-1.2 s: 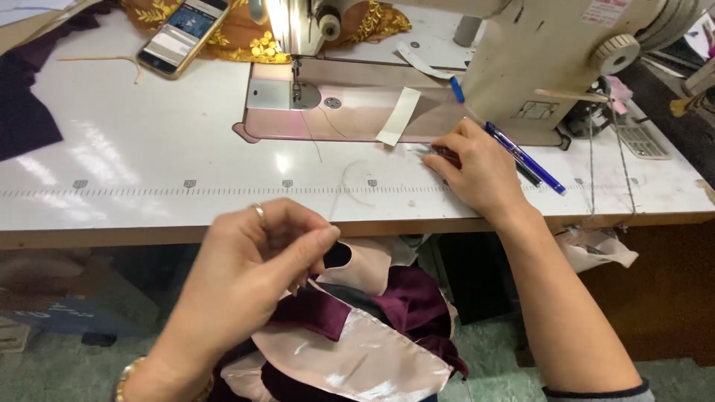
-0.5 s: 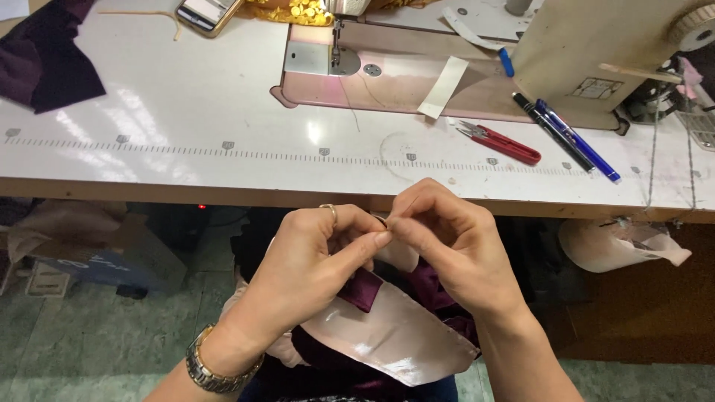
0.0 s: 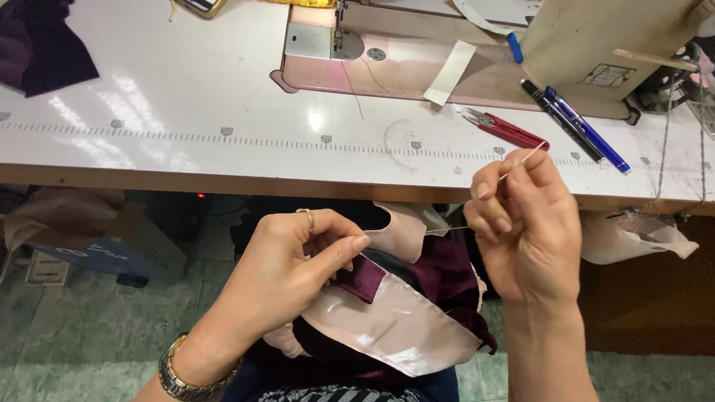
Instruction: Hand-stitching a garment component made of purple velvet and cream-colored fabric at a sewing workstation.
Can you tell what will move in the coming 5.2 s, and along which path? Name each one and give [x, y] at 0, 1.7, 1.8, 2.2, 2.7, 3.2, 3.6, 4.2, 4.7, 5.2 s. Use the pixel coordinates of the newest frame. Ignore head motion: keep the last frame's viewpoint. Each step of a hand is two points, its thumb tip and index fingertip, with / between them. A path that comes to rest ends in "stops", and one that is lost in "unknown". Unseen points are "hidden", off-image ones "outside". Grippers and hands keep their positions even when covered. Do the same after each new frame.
sewing needle with thread: [374, 236] [423, 264] [421, 268] [420, 269] [403, 260] [405, 265] [400, 265] [413, 258] [487, 222] [515, 218]
right hand: [511, 170]/[507, 171] [437, 261]/[440, 265] [438, 262]/[441, 268] [430, 266]/[431, 269] [412, 263]/[414, 265] [412, 261]/[420, 278] [411, 259]/[420, 274] [435, 251]/[443, 268] [498, 219]/[485, 181] [520, 225]/[516, 226]

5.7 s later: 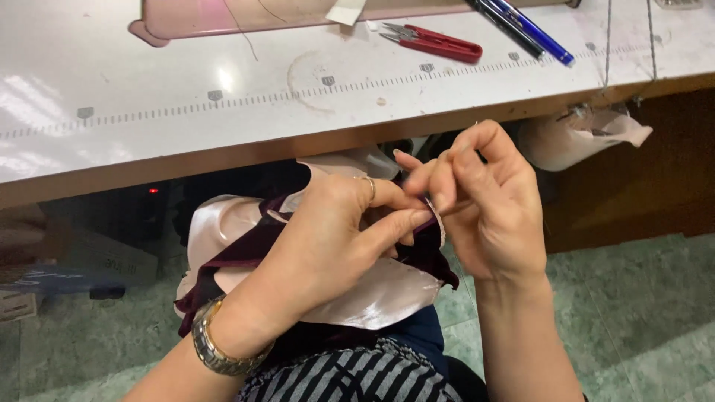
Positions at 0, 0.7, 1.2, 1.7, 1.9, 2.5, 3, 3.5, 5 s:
purple velvet and cream satin garment: [357, 279] [330, 245] [319, 264] [278, 273] [276, 271] [288, 266] [295, 267] [298, 258] [289, 267]
sewing needle with thread: [452, 151] [515, 155] [375, 149] [364, 139] [439, 119] [301, 174] [278, 152] hidden hidden
left hand: [424, 215]/[427, 225] [347, 292]/[353, 293] [276, 345]/[274, 341] [53, 376]/[87, 351] [61, 288]/[58, 248] [201, 361]/[215, 345] [254, 208]/[254, 199] [156, 181]/[185, 174] [245, 211]/[262, 200]
right hand: [464, 155]/[458, 158] [517, 161]/[517, 142] [385, 187]/[360, 158] [364, 176]/[367, 178] [423, 162]/[437, 179] [315, 216]/[278, 187] [277, 198]/[254, 176] [374, 209]/[371, 199] [375, 386]/[381, 361]

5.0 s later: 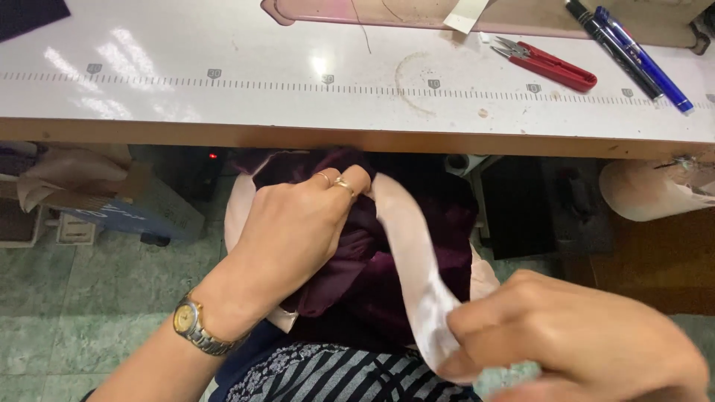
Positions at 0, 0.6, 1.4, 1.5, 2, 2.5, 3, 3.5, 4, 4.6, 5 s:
purple velvet and cream satin garment: [363, 257] [360, 246] [382, 231] [384, 231] [377, 255] [394, 261] [394, 258] [384, 256] stops
sewing needle with thread: hidden hidden hidden hidden hidden hidden hidden [566, 164] [537, 189] [508, 215] [562, 190]
left hand: [334, 195]/[351, 188] [376, 180]/[382, 178] [412, 332]/[377, 266] [399, 310]/[377, 279] [306, 227]/[320, 222] [406, 248]/[404, 227] [447, 266]/[426, 263] [425, 278]/[405, 277] [416, 286]/[401, 281] [417, 283]/[401, 281] [417, 280]/[402, 281]
right hand: [472, 395]/[456, 372] [406, 197]/[371, 122] [450, 163]/[450, 155] [460, 158]/[461, 151] [510, 239]/[539, 215] [465, 229]/[460, 225] [496, 225]/[515, 263] [527, 194]/[522, 192] [488, 170]/[454, 156] [470, 213]/[482, 227] [527, 226]/[522, 227]

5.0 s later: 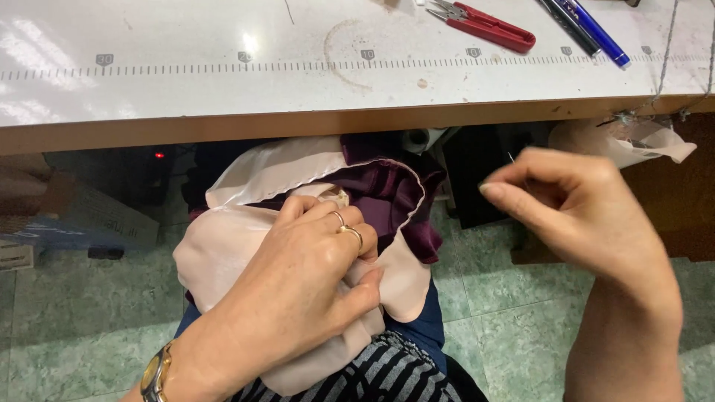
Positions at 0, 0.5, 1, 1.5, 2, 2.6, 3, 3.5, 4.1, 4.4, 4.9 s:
purple velvet and cream satin garment: [330, 251] [334, 247] [344, 247] [341, 244] [339, 241] [346, 240] [343, 241] [342, 244] [342, 244] stops
sewing needle with thread: [512, 159] [477, 166] [435, 176] [421, 177] [417, 186] [440, 177] [439, 181] [427, 185] [433, 182] [443, 175] [444, 173]
left hand: [373, 269]/[356, 273] [376, 264]/[355, 267] [396, 253]/[365, 259] [413, 253]/[391, 260] [393, 263]/[364, 268] [403, 257]/[371, 272] [413, 244]/[389, 240] [411, 244]/[399, 242] [418, 245]/[396, 240] [401, 247]/[383, 247] [394, 240]/[379, 242]
right hand: [480, 199]/[476, 200] [423, 242]/[413, 237] [439, 230]/[419, 211] [434, 239]/[403, 205] [423, 232]/[420, 230] [441, 217]/[424, 209] [441, 219]/[426, 215] [426, 233]/[407, 220] [432, 223]/[423, 220] [437, 214]/[432, 211] [438, 213]/[434, 210]

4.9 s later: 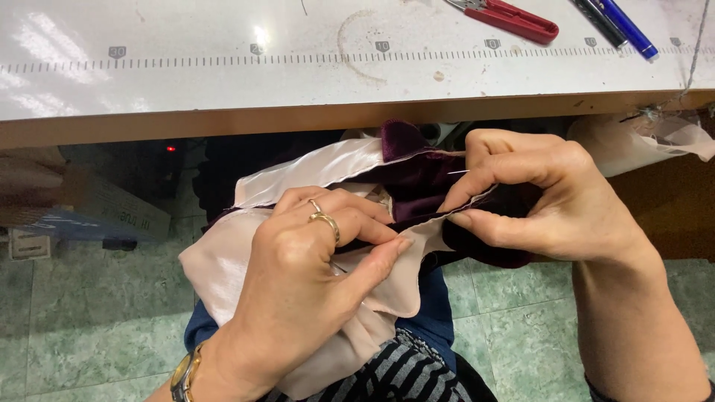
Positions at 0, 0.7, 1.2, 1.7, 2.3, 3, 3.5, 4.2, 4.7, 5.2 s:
purple velvet and cream satin garment: [357, 246] [357, 245] [360, 244] [355, 247] [353, 250] [346, 254] [343, 256] [355, 244] [372, 236] [370, 235]
sewing needle with thread: [458, 172] [458, 169] [468, 168] [468, 170] [466, 172] [468, 178] [469, 177] [494, 160] [477, 165] [474, 167]
left hand: [405, 240]/[390, 242] [404, 234]/[387, 241] [347, 273]/[333, 216] [347, 274]/[337, 220] [341, 265]/[308, 256] [323, 277]/[311, 266] [324, 252]/[302, 260] [316, 238]/[308, 252] [418, 274]/[380, 252] [445, 264]/[420, 255]
right hand: [451, 213]/[446, 209] [451, 210]/[448, 205] [461, 211]/[458, 200] [462, 212]/[457, 200] [461, 214]/[458, 201] [462, 219]/[458, 206] [463, 219]/[459, 205] [484, 202]/[480, 186] [469, 204]/[465, 197] [466, 206]/[462, 202]

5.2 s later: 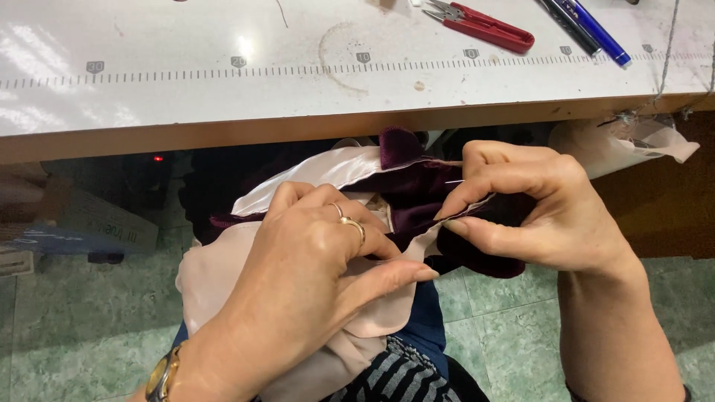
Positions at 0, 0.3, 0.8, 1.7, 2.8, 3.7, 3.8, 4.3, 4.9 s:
purple velvet and cream satin garment: [352, 251] [353, 250] [350, 254] [345, 252] [344, 253] [337, 255] stops
sewing needle with thread: [454, 181] [452, 182] [452, 183] [450, 185] [442, 192] [435, 194] [431, 194] [490, 153] [474, 212]
left hand: [426, 280]/[403, 270] [411, 259]/[394, 250] [406, 248]/[388, 251] [401, 247]/[379, 257] [393, 241]/[395, 225] [412, 241]/[410, 235] [409, 237]/[407, 236] [402, 236]/[401, 236] [401, 235]/[400, 235]
right hand: [447, 219]/[443, 216] [446, 220]/[442, 216] [446, 222]/[443, 217] [443, 224]/[441, 218] [433, 230]/[430, 225] [428, 230]/[425, 225] [425, 231]/[421, 224] [492, 159]/[466, 120] [472, 214]/[447, 188]

